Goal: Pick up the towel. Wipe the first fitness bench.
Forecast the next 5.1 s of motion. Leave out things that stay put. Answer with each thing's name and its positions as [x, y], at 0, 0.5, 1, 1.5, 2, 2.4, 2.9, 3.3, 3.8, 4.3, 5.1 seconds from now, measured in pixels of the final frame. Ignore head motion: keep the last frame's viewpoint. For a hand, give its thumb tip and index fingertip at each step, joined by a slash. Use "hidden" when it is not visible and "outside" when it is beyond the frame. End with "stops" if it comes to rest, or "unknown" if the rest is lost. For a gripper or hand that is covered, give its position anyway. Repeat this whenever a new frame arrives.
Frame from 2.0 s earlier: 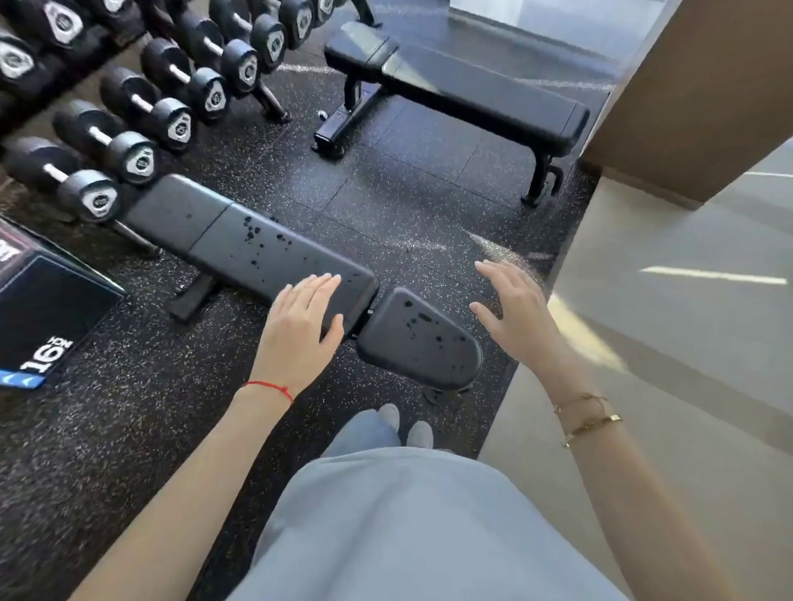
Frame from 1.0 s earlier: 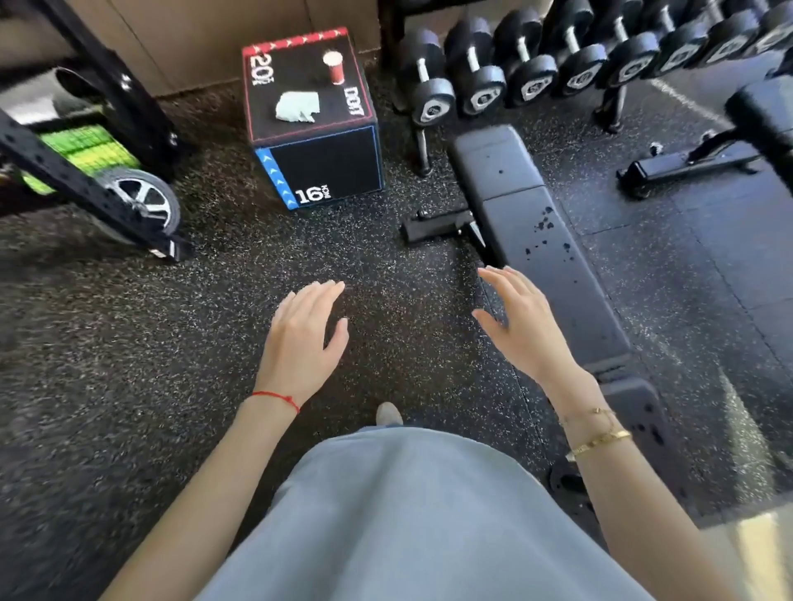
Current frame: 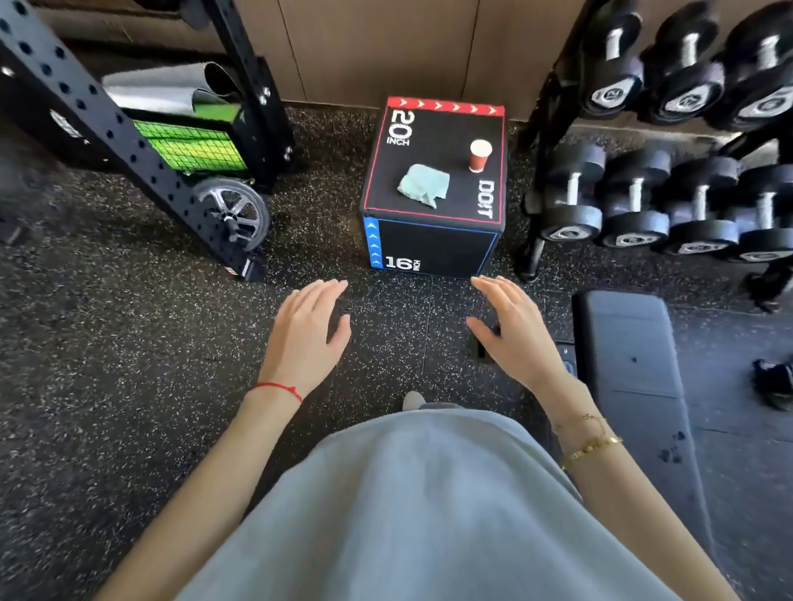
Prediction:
light green towel: [424, 185] [424, 185] [424, 185] [424, 185] [422, 184] [424, 179] [482, 148] [541, 198] [627, 297] [640, 339] [610, 336]
left hand: [342, 316]/[340, 284] [353, 180]/[352, 161] [353, 95]/[355, 82] [376, 121]/[377, 113] [384, 169]/[385, 161] [391, 160]/[393, 153] [437, 124]/[445, 120] [486, 154]/[498, 154] [582, 243]/[595, 242] [612, 296]/[626, 293] [599, 306]/[613, 300]
right hand: [471, 319]/[476, 280] [452, 194]/[457, 167] [436, 108]/[443, 92] [428, 148]/[433, 134] [415, 189]/[420, 173] [426, 182]/[429, 171] [480, 153]/[495, 138] [534, 203]/[560, 192] [623, 305]/[652, 298] [638, 350]/[658, 339] [605, 329]/[619, 320]

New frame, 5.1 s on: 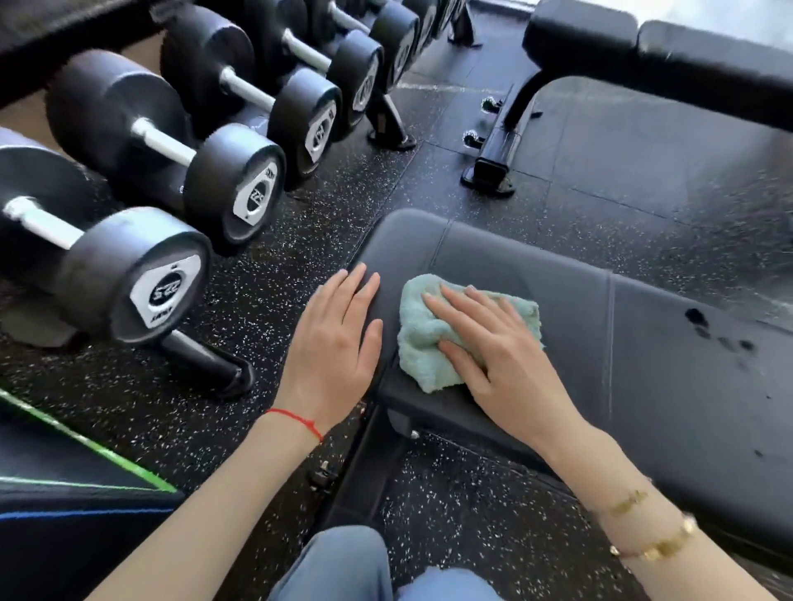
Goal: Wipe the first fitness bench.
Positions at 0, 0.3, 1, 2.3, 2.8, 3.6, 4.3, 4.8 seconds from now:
light green towel: [461, 332] [513, 290] [461, 259] [439, 366] [453, 319] [499, 342] [532, 352] [533, 406]
left hand: [375, 318]/[370, 278] [375, 320]/[371, 278] [374, 321]/[369, 280] [339, 351]/[336, 298] [362, 313]/[365, 273] [393, 317]/[391, 273] stops
right hand: [446, 338]/[432, 296] [505, 288]/[493, 254] [444, 257]/[442, 225] [430, 381]/[412, 336] [450, 323]/[434, 280] [487, 356]/[474, 312] [522, 365]/[510, 318] [523, 417]/[514, 366]

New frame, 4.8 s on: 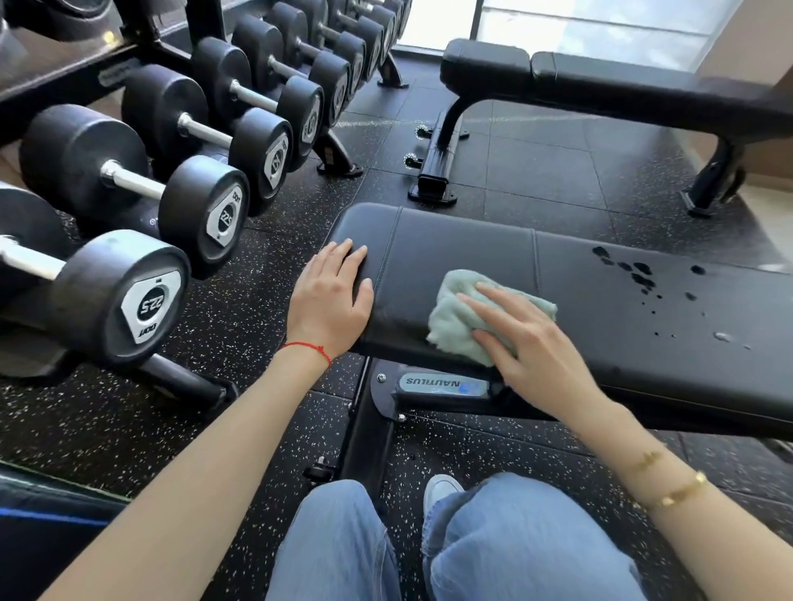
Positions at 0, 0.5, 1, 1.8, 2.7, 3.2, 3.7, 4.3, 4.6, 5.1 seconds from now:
light green towel: [483, 317] [521, 324] [550, 285] [619, 292] [580, 305] [555, 265] [574, 256] [568, 250] [637, 338] [655, 329]
left hand: [365, 278]/[358, 249] [365, 278]/[358, 249] [471, 295]/[461, 262] [484, 298]/[474, 264] [482, 300]/[472, 266] [482, 299]/[471, 265] [483, 298]/[470, 266] [483, 298]/[472, 265] [483, 299]/[473, 265] [549, 303]/[534, 266]
right hand: [479, 331]/[465, 294] [518, 335]/[504, 299] [540, 278]/[537, 244] [623, 299]/[598, 269] [575, 314]/[550, 284] [548, 272]/[533, 244] [567, 252]/[550, 230] [563, 250]/[548, 224] [637, 353]/[604, 319] [656, 339]/[625, 307]

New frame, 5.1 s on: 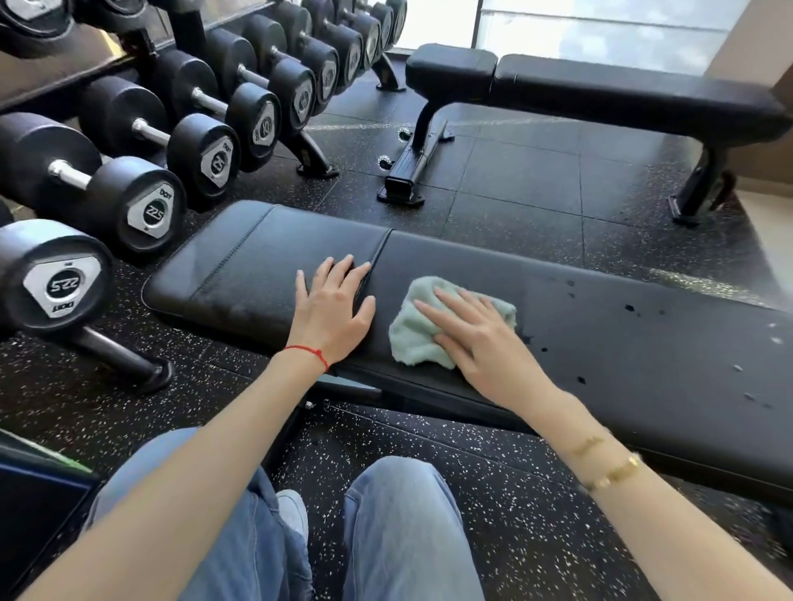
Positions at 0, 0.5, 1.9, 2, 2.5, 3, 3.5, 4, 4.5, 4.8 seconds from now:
light green towel: [444, 322] [447, 291] [540, 327] [526, 291] [547, 296] [504, 315] [422, 293] [368, 244] [290, 236] [261, 292]
left hand: [368, 295]/[364, 260] [370, 299]/[366, 264] [370, 300]/[365, 266] [369, 299]/[365, 266] [371, 299]/[366, 266] [368, 297]/[366, 266] [353, 290]/[355, 271] [230, 279]/[225, 251] [201, 282]/[188, 256] [177, 293]/[175, 264]
right hand: [438, 332]/[421, 301] [438, 299]/[425, 272] [533, 322]/[528, 292] [514, 286]/[516, 257] [534, 296]/[529, 266] [500, 323]/[486, 288] [413, 303]/[398, 274] [354, 248]/[345, 227] [276, 240]/[265, 219] [253, 302]/[231, 283]

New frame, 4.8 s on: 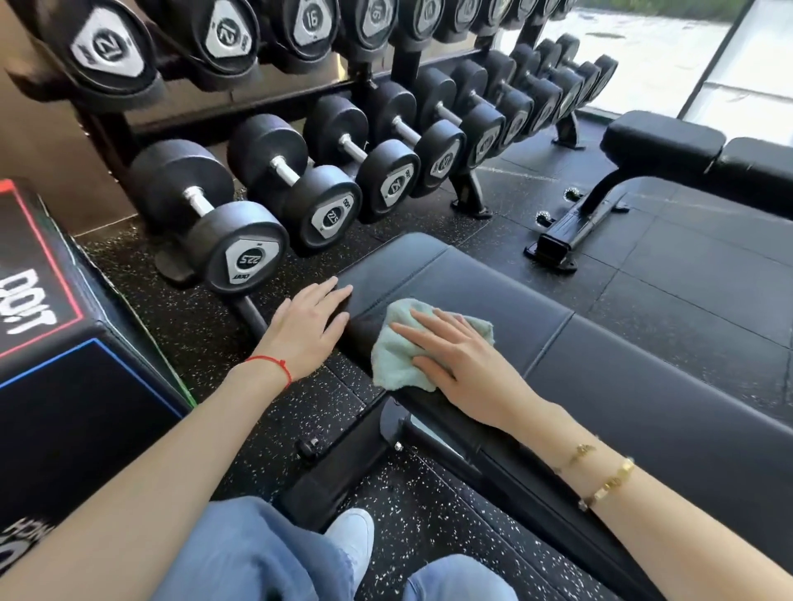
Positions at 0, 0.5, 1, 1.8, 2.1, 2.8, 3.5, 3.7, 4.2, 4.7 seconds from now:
light green towel: [424, 344] [381, 281] [411, 290] [523, 427] [591, 351] [596, 360] [599, 370] [587, 454] [668, 394] [694, 448]
left hand: [343, 312]/[349, 283] [339, 316]/[336, 282] [339, 313]/[337, 281] [431, 344]/[433, 309] [450, 359]/[453, 322] [447, 362]/[451, 323] [448, 362]/[452, 322] [472, 367]/[474, 324] [497, 384]/[503, 343] [497, 385]/[503, 344]
right hand: [415, 353]/[398, 324] [372, 282]/[360, 265] [406, 298]/[393, 276] [518, 437]/[499, 395] [581, 354]/[578, 320] [583, 362]/[578, 327] [580, 371]/[574, 339] [573, 464]/[555, 419] [648, 397]/[646, 359] [677, 453]/[669, 408]

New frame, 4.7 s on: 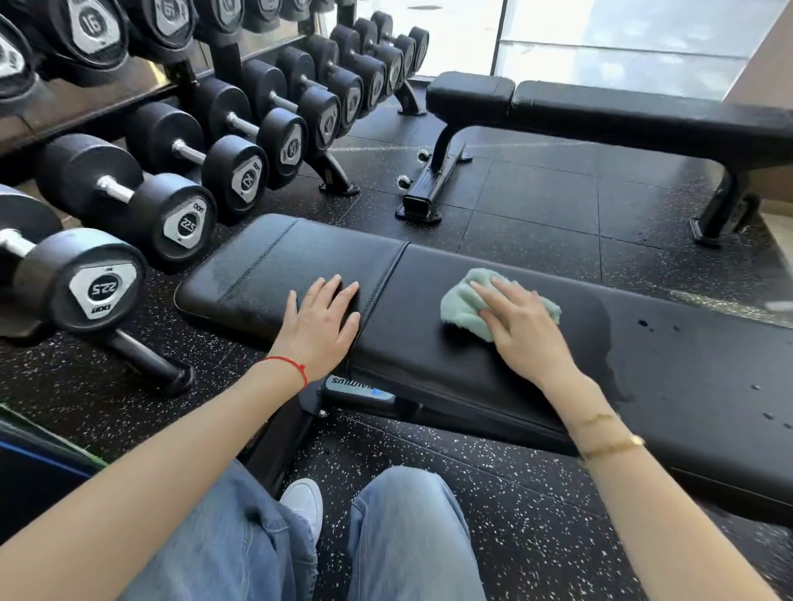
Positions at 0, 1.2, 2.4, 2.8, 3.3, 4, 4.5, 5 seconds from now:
light green towel: [493, 305] [524, 345] [515, 288] [555, 340] [502, 333] [493, 347] [542, 317] [613, 349]
left hand: [352, 311]/[352, 279] [389, 317]/[393, 284] [410, 317]/[413, 284] [417, 319]/[415, 285] stops
right hand: [484, 313]/[474, 284] [522, 355]/[507, 319] [504, 290]/[498, 264] [553, 348]/[540, 312] [492, 340]/[477, 311] [484, 356]/[470, 324] [527, 323]/[522, 295] [600, 352]/[596, 322]

